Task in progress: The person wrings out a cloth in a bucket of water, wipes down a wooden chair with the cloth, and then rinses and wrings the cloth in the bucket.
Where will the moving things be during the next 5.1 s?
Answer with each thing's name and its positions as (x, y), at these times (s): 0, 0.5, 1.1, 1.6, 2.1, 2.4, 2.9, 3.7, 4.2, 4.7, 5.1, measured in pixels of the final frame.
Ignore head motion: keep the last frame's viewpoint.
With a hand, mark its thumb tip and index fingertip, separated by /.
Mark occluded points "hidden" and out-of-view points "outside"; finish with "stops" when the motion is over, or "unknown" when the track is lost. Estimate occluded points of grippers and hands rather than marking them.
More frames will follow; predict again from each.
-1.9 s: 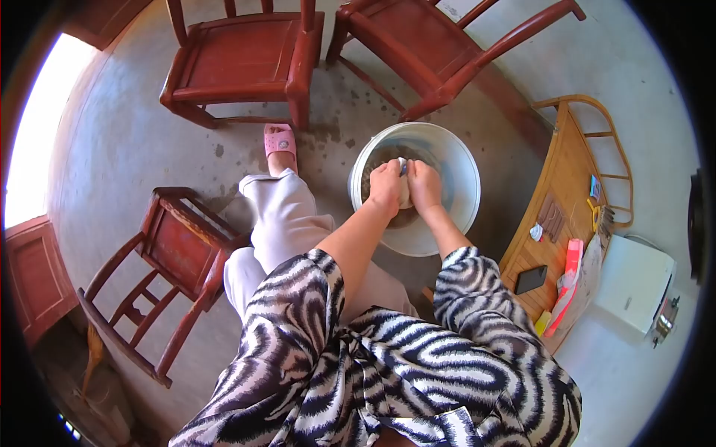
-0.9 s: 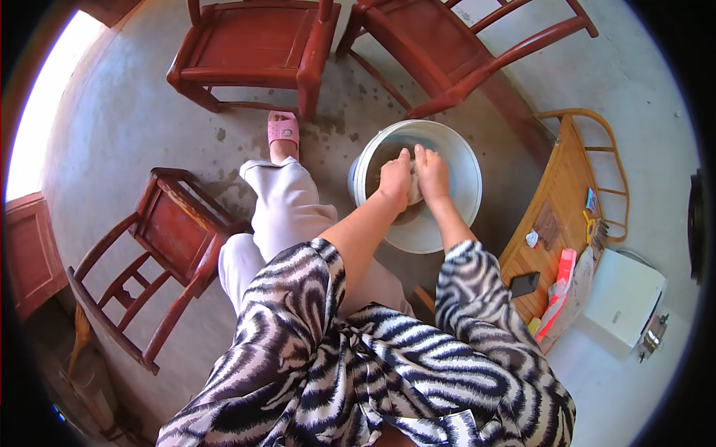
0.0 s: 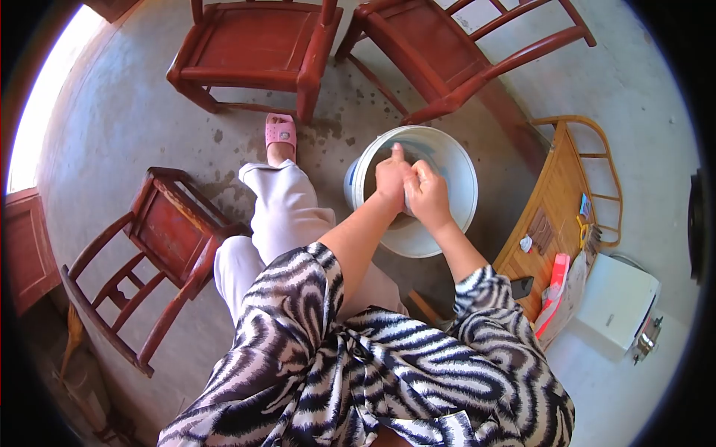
white cloth with blue trim: (407, 201) (419, 194) (407, 198) (417, 193) (405, 179) (400, 181) (403, 179) (405, 170) (422, 176) (417, 174) (417, 174)
left hand: (398, 146)/(412, 164) (410, 154)/(420, 170) (395, 146)/(408, 160) (407, 154)/(418, 167) (389, 162)/(381, 165) (385, 164)/(382, 165) (384, 164)/(377, 171) (408, 166)/(415, 161) (399, 158)/(404, 154) (413, 167)/(425, 171) (412, 168)/(424, 171)
right hand: (405, 168)/(410, 178) (422, 150)/(426, 165) (406, 165)/(410, 177) (417, 152)/(417, 167) (400, 189)/(404, 185) (395, 193)/(398, 187) (413, 171)/(407, 166) (415, 160)/(417, 169) (437, 168)/(438, 167) (424, 152)/(424, 160) (429, 158)/(425, 160)

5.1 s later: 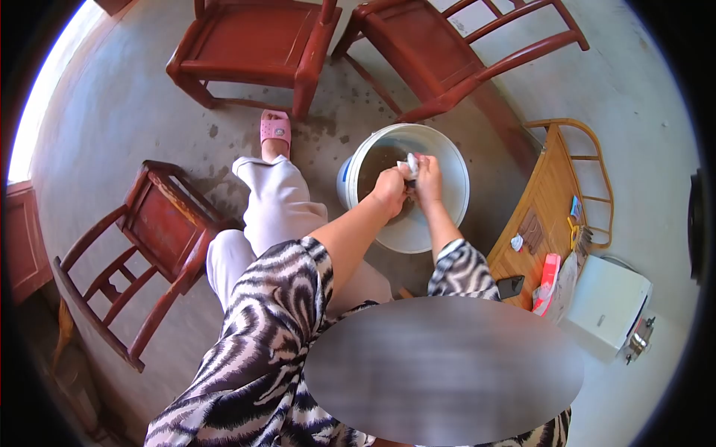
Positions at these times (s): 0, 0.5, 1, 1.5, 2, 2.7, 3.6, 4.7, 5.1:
white cloth with blue trim: (409, 171) (411, 178) (400, 192) (422, 185) (436, 174) (439, 170) (405, 191) (398, 187) (395, 186)
left hand: (406, 165)/(416, 168) (392, 155)/(401, 164) (393, 151)/(405, 161) (404, 144)/(410, 154) (423, 168)/(423, 174) (427, 163)/(427, 164) (400, 151)/(414, 166) (383, 162)/(382, 162) (375, 158)/(385, 167)
right hand: (422, 156)/(418, 158) (434, 151)/(426, 156) (400, 151)/(404, 166) (432, 174)/(422, 175) (454, 161)/(448, 162) (457, 158)/(452, 154) (409, 157)/(412, 173) (376, 187)/(377, 188) (401, 172)/(397, 179)

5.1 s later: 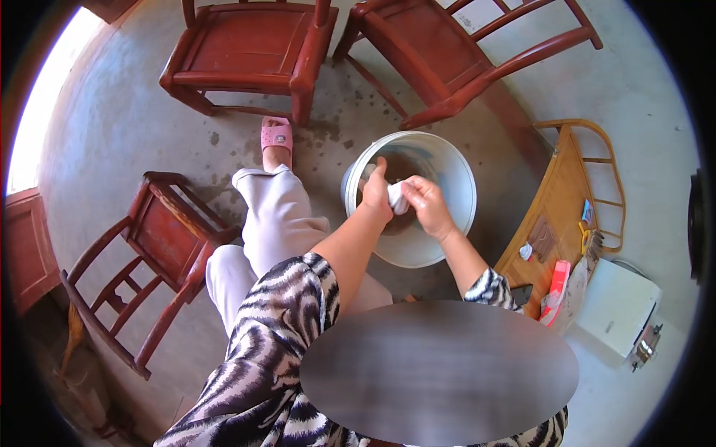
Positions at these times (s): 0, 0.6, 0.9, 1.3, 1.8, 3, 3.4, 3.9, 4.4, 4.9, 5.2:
white cloth with blue trim: (397, 198) (398, 174) (400, 175) (414, 183) (422, 191) (408, 191) (406, 190) (403, 188) (407, 185) (428, 188) (435, 188)
left hand: (377, 168)/(388, 176) (403, 175)/(410, 171) (406, 176)/(412, 170) (413, 182)/(418, 166) (411, 176)/(415, 185) (393, 175)/(388, 166) (386, 174)/(379, 171) (379, 165)/(383, 175) (406, 189)/(414, 176) (401, 177)/(410, 181) (430, 204)/(426, 185)
right hand: (402, 186)/(398, 193) (401, 184)/(407, 198) (412, 172)/(414, 191) (426, 165)/(424, 176) (438, 154)/(433, 161) (414, 172)/(412, 184) (386, 197)/(388, 198) (416, 184)/(413, 180) (416, 170)/(420, 185) (458, 162)/(444, 175) (452, 179)/(442, 173)

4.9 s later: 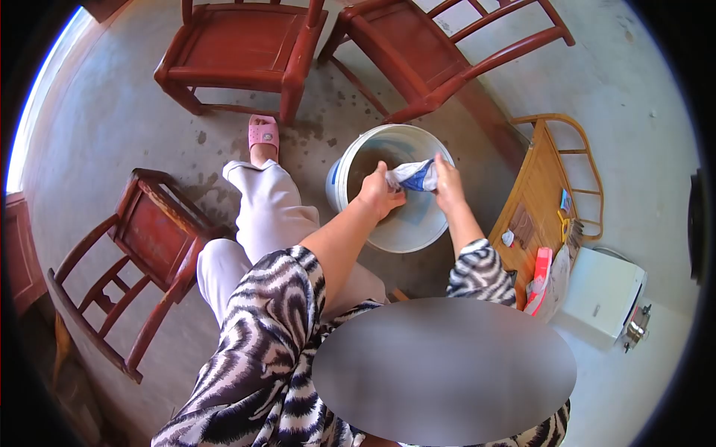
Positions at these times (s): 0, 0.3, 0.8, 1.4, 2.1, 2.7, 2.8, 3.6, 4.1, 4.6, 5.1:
white cloth with blue trim: (413, 177) (420, 175) (414, 172) (419, 163) (406, 185) (446, 188) (448, 186) (430, 187) (415, 186) (411, 179) (389, 167)
left hand: (387, 166)/(395, 171) (416, 190)/(411, 174) (407, 163)/(415, 167) (393, 140)/(398, 143) (427, 240)/(433, 203) (409, 186)/(408, 178) (414, 175)/(416, 176) (412, 164)/(402, 165) (400, 157)/(406, 153) (402, 154)/(406, 164) (389, 152)/(399, 159)
right hand: (440, 151)/(427, 164) (436, 166)/(426, 162) (437, 167)/(433, 153) (454, 159)/(449, 161) (444, 172)/(432, 172) (486, 167)/(470, 159) (500, 164)/(485, 158) (451, 182)/(447, 177) (431, 176)/(429, 172) (423, 155)/(415, 162) (383, 156)/(392, 166)

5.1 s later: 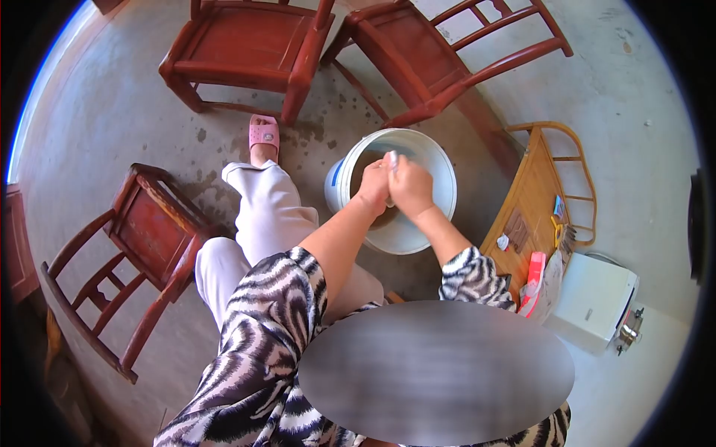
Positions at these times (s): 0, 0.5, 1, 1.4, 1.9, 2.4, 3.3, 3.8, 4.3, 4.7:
white cloth with blue trim: (392, 170) (399, 178) (400, 185) (392, 187) (358, 193) (401, 174) (397, 178) (389, 163) (399, 172) (415, 176)
left hand: (392, 155)/(402, 162) (396, 161)/(407, 172) (395, 167)/(405, 177) (387, 168)/(394, 174) (383, 172)/(379, 172) (375, 156)/(377, 154) (393, 161)/(405, 170) (391, 156)/(402, 163) (394, 157)/(407, 167) (392, 148)/(401, 156)
right hand: (387, 159)/(395, 169) (398, 156)/(401, 168) (399, 155)/(404, 169) (389, 160)/(384, 171) (374, 178)/(375, 177) (410, 162)/(404, 160) (394, 149)/(399, 164) (385, 159)/(392, 171) (396, 151)/(404, 168) (433, 159)/(429, 161)

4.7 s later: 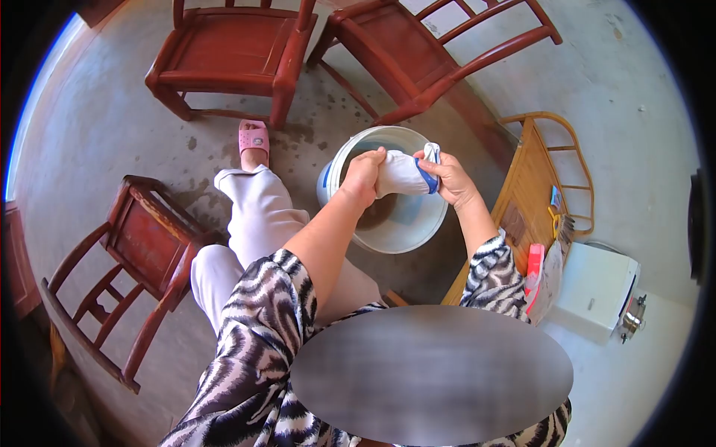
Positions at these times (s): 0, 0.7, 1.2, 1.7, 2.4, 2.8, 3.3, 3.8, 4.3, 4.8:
white cloth with blue trim: (405, 173) (395, 172) (400, 178) (404, 161) (386, 181) (387, 181) (396, 177) (398, 171) (370, 166) (395, 179)
left hand: (380, 147)/(390, 154) (383, 143)/(395, 155) (404, 152)/(414, 159) (381, 138)/(385, 142) (380, 151)/(391, 163) (384, 155)/(393, 167) (376, 148)/(383, 155) (383, 149)/(385, 152) (373, 149)/(388, 157) (382, 149)/(381, 150)
right hand: (422, 156)/(419, 157) (408, 141)/(402, 156) (436, 155)/(406, 158) (430, 161)/(429, 160) (391, 148)/(395, 164) (392, 156)/(398, 170) (414, 156)/(402, 155) (410, 153)/(406, 157) (373, 160)/(383, 170) (411, 164)/(405, 162)

